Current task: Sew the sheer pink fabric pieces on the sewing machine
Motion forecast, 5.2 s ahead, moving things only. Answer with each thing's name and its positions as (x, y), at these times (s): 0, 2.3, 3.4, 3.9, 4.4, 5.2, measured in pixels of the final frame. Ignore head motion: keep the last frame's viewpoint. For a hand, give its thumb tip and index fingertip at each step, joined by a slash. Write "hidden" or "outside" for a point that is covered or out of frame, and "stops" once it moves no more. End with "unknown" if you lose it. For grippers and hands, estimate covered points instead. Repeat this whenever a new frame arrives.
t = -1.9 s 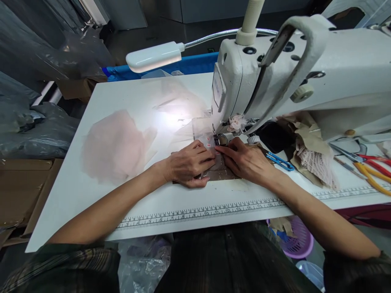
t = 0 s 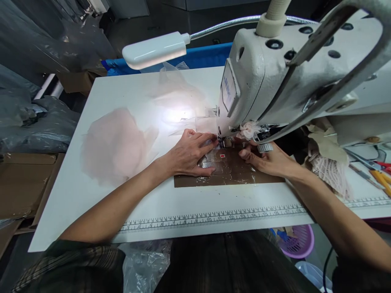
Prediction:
sheer pink fabric piece: (205, 130) (185, 105) hidden hidden hidden hidden
sheer pink fabric piece: hidden hidden (128, 158) (175, 180) (197, 180) (209, 187)
left hand: (215, 169)/(219, 144) (174, 120)/(178, 115) (116, 159)/(121, 166) (185, 193)/(184, 199) (178, 171)/(183, 160) (158, 163)/(174, 150)

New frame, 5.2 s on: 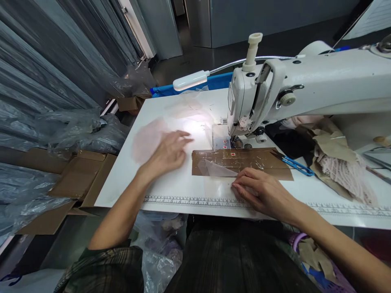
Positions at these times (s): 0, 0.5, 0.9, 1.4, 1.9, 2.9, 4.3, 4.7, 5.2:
sheer pink fabric piece: (219, 173) (219, 162) (219, 167) (217, 158) (222, 154) (223, 156) (226, 154) stops
left hand: (182, 151)/(194, 143) (222, 146)/(216, 158) (221, 155)/(216, 159) (211, 131)/(209, 132) unknown
right hand: (237, 188)/(236, 193) (229, 175)/(224, 158) (222, 171)/(215, 173) (235, 154)/(235, 159) (235, 153)/(236, 158) (229, 165)/(224, 163) (240, 160)/(229, 153) stops

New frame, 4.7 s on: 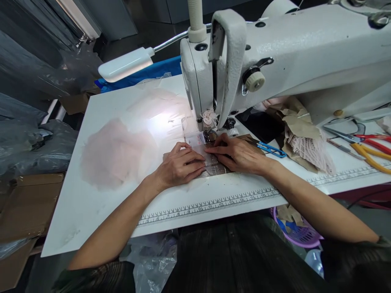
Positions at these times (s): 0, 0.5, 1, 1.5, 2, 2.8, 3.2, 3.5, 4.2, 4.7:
left hand: (204, 168)/(204, 169) (204, 169)/(204, 169) (204, 169)/(205, 168) (201, 160)/(201, 154) (201, 160)/(204, 150) (203, 156)/(203, 143) stops
right hand: (217, 156)/(205, 152) (218, 157)/(206, 153) (220, 165)/(205, 161) (220, 165)/(206, 163) (219, 165)/(207, 162) (217, 161)/(206, 157) stops

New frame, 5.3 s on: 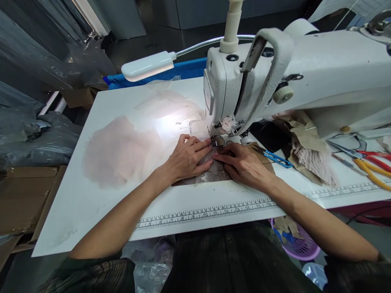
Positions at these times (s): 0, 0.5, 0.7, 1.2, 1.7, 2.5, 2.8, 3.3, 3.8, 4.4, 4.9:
sheer pink fabric piece: (208, 153) (206, 147) (206, 145) (207, 146) (207, 147) (207, 147) (207, 148) (205, 145) (205, 143) (202, 136) (200, 132)
left hand: (212, 162)/(213, 150) (212, 157)/(212, 144) (213, 155)/(211, 143) (212, 165)/(217, 161) (212, 162)/(216, 162) (215, 161)/(215, 162) (214, 166)/(215, 166) (214, 166)/(214, 162) (212, 165)/(214, 155) (211, 161)/(212, 148) (212, 162)/(212, 145)
right hand: (224, 163)/(214, 160) (224, 161)/(213, 151) (228, 156)/(220, 144) (232, 154)/(225, 147) (232, 154)/(223, 146) (226, 159)/(215, 152) (227, 160)/(215, 154) (224, 160)/(213, 152) (223, 161)/(215, 155) (224, 157)/(216, 151) (234, 140)/(232, 147)

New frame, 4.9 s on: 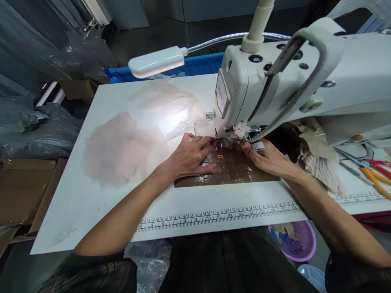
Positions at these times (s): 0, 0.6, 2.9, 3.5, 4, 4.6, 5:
sheer pink fabric piece: hidden hidden (143, 162) (208, 189) (212, 189) (208, 233) (205, 184)
left hand: (216, 165)/(217, 147) (214, 158)/(214, 142) (153, 174)/(155, 166) (201, 186)/(202, 180) (204, 177)/(205, 175) (183, 205)/(191, 194) (194, 173)/(207, 168)
right hand: (241, 144)/(238, 150) (237, 161)/(231, 153) unknown

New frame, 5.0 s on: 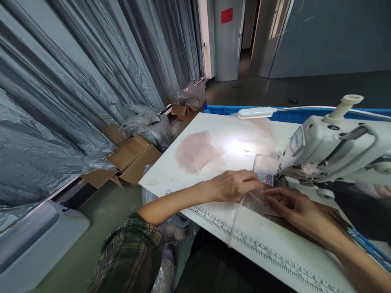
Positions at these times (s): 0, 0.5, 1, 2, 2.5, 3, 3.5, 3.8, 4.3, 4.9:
sheer pink fabric piece: (252, 203) (260, 192) (260, 194) (263, 200) (262, 188) (267, 184) (267, 195) (267, 190) (266, 186) (268, 187)
left hand: (247, 188)/(260, 190) (258, 220)/(274, 193) (261, 191)/(264, 193) (270, 177)/(259, 180) (271, 175)/(266, 170) (262, 185)/(259, 187) (257, 205)/(265, 205) (262, 194)/(263, 196) (263, 184)/(256, 194) (265, 206)/(266, 205)
right hand: (266, 199)/(262, 197) (283, 193)/(282, 190) (280, 194)/(274, 191) (266, 197)/(268, 206) (269, 197)/(263, 192) (290, 202)/(276, 197) (294, 222)/(280, 218) (281, 229)/(266, 214) (276, 221)/(264, 206) (289, 227)/(270, 214)

